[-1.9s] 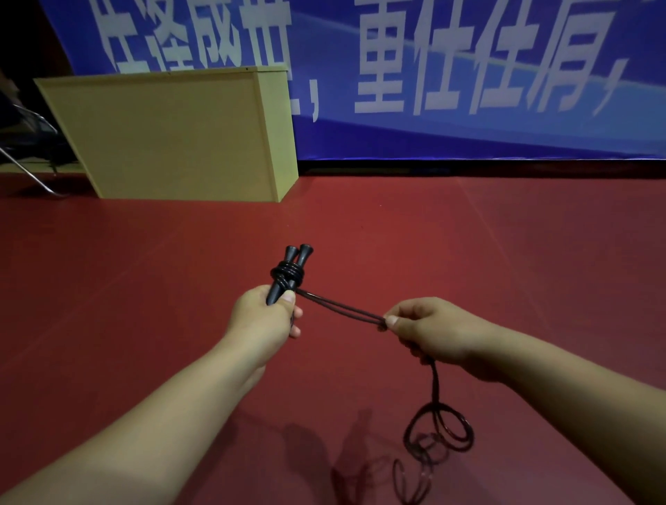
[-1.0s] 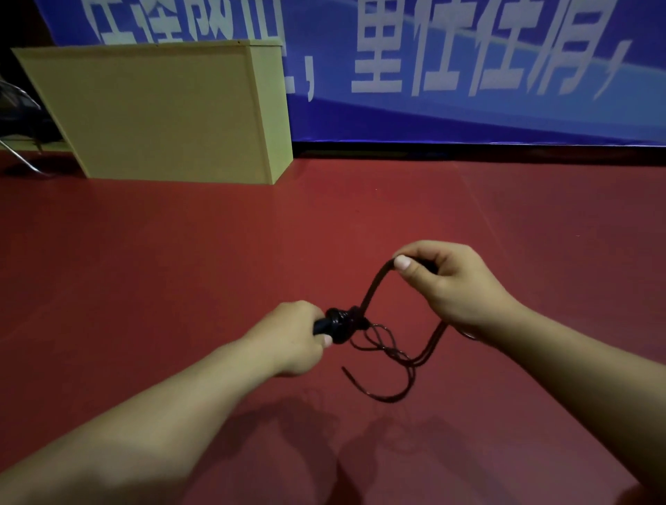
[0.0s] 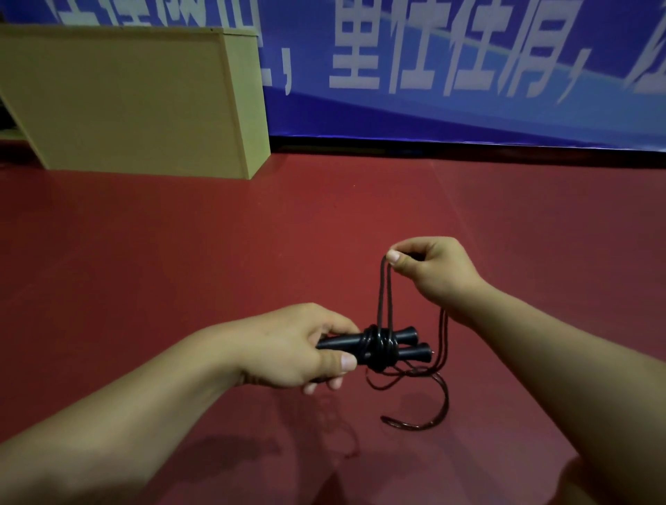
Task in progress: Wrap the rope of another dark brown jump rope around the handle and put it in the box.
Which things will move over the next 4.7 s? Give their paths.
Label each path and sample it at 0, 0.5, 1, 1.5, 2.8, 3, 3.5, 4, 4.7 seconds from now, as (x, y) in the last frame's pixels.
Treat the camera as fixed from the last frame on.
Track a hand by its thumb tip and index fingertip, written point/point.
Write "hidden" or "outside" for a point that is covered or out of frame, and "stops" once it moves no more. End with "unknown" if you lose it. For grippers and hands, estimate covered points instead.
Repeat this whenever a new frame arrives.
dark brown jump rope: (378, 348) (398, 341) (300, 243) (267, 239) (310, 293) (340, 323) (366, 301) (313, 238) (272, 225)
left hand: (356, 360)/(366, 362) (372, 360)/(377, 367) (293, 264)/(306, 264) (262, 256)/(273, 256) (300, 307)/(290, 306) (320, 335)/(313, 333) (345, 320)/(347, 330) (305, 259)/(314, 267) (271, 243)/(280, 254)
right hand: (387, 251)/(387, 254) (355, 292)/(355, 296) (340, 284)/(345, 303) (318, 295)/(308, 312) (325, 292)/(319, 298) (341, 277)/(343, 280) (370, 285)/(378, 290) (339, 283)/(328, 285) (348, 287)/(343, 296)

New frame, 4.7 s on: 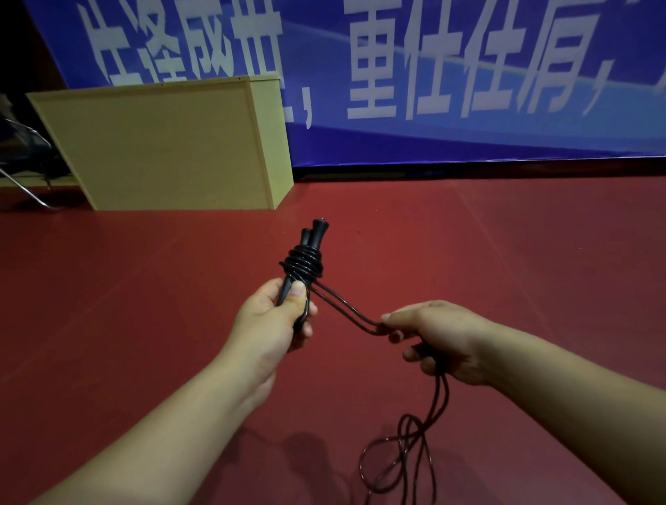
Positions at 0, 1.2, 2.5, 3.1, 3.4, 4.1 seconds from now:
dark brown jump rope: (302, 263) (293, 288) (405, 386) (404, 349) (366, 305) (332, 285)
left hand: (302, 281)/(312, 292) (287, 299)/(292, 314) (382, 393)/(376, 400) (382, 363)/(377, 375) (350, 322)/(356, 338) (331, 310)/(335, 313)
right hand: (380, 322)/(375, 332) (367, 331)/(393, 346) (396, 321)/(398, 319) (403, 339)/(398, 336) (373, 330)/(382, 360) (365, 336)/(368, 357)

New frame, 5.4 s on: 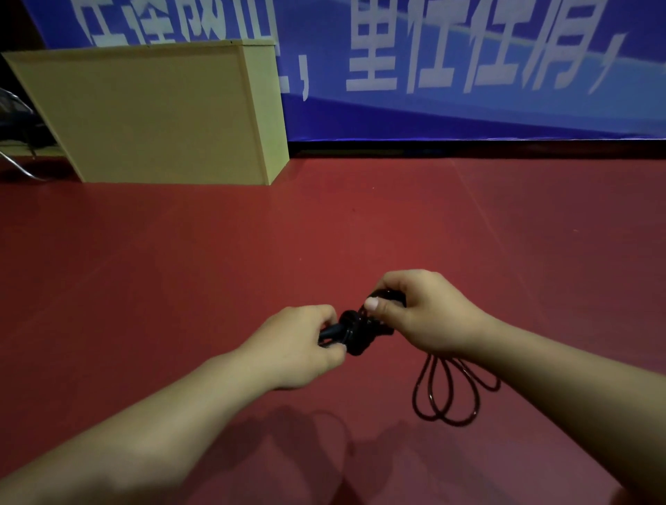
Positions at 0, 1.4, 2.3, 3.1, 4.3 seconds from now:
dark brown jump rope: (357, 330) (398, 338) (355, 276) (330, 256) (312, 309)
left hand: (344, 343)/(331, 337) (364, 365)/(377, 359) (346, 313)/(332, 306) (323, 282)/(326, 288) (301, 323)/(293, 310)
right hand: (366, 298)/(371, 306) (386, 333)/(384, 335) (355, 308)/(351, 323) (344, 307)/(350, 324) (358, 312)/(363, 319)

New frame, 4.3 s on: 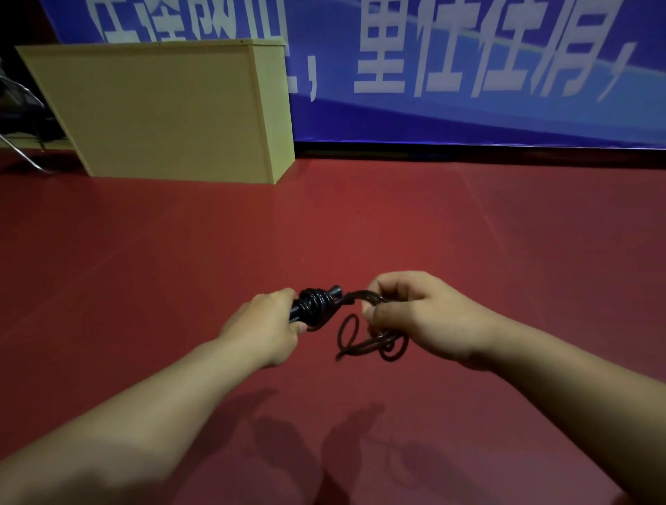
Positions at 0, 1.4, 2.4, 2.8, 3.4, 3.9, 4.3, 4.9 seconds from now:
dark brown jump rope: (315, 307) (388, 291) (293, 232) (250, 238) (322, 257) (335, 257) (329, 253) (312, 247)
left hand: (303, 321)/(297, 308) (378, 317)/(378, 312) (296, 255)/(304, 251) (258, 256)/(260, 258) (324, 271)/(320, 266) (336, 275)/(337, 280) (332, 272)/(331, 276) (315, 266)/(316, 272)
right hand: (361, 311)/(367, 319) (385, 304)/(390, 303) (368, 321)/(351, 306) (388, 320)/(386, 327) (359, 293)/(358, 275) (352, 313)/(352, 286) (352, 296)/(356, 267) (350, 297)/(352, 314)

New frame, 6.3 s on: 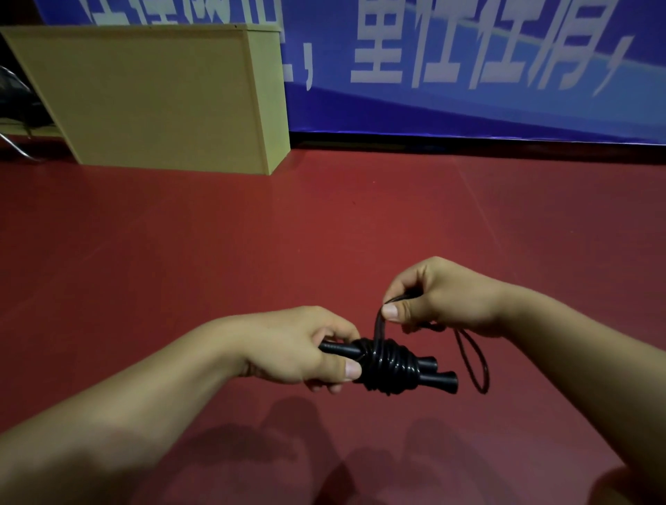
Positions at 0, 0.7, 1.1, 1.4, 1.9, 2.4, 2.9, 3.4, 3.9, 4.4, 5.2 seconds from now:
dark brown jump rope: (387, 365) (378, 280) (340, 256) (345, 260) (288, 227) (301, 225) (272, 222) (285, 235) (324, 235) (300, 247) (360, 314)
left hand: (361, 369)/(359, 371) (357, 304)/(367, 296) (325, 273)/(321, 265) (329, 285)/(334, 269) (282, 252)/(291, 256) (295, 250)/(304, 254) (269, 245)/(278, 253) (278, 258)/(286, 266) (320, 258)/(328, 271) (289, 268)/(293, 278) (342, 324)/(333, 323)
right hand: (380, 314)/(386, 318) (371, 300)/(369, 308) (348, 316)/(325, 306) (347, 333)/(327, 316) (342, 306)/(361, 315) (384, 289)/(378, 301) (363, 337)/(367, 342) (377, 279)/(378, 279) (343, 291)/(349, 292) (340, 297)/(345, 322) (364, 273)/(366, 294)

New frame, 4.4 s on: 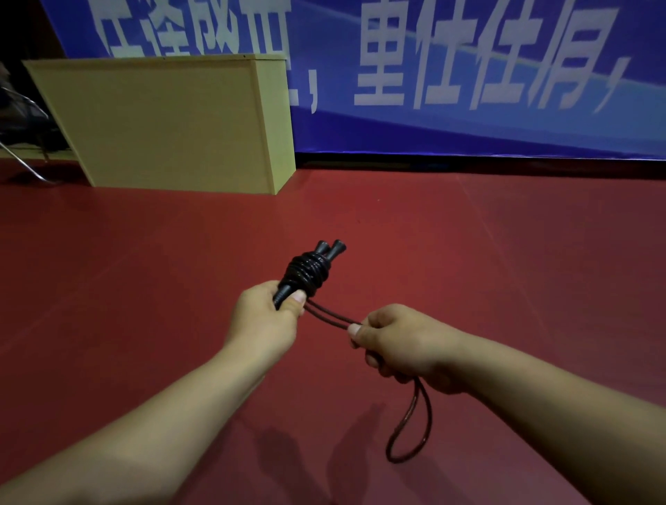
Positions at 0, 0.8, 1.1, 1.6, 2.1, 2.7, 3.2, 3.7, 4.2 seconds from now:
dark brown jump rope: (307, 273) (368, 340) (388, 370) (377, 387) (382, 409) (379, 296) (351, 295) (345, 293) (347, 302)
left hand: (296, 293)/(300, 304) (349, 351)/(341, 350) (362, 380)/(351, 380) (352, 391)/(338, 394) (350, 409)/(338, 421) (356, 324)/(360, 331) (331, 314)/(319, 330) (323, 308)/(305, 320) (318, 313)/(304, 323)
right hand: (348, 323)/(353, 349) (372, 299)/(374, 320) (372, 311)/(390, 318) (374, 315)/(387, 321) (371, 319)/(376, 326) (367, 317)/(365, 326) (355, 340)/(347, 342) (344, 351)/(340, 356) (345, 353)/(359, 377)

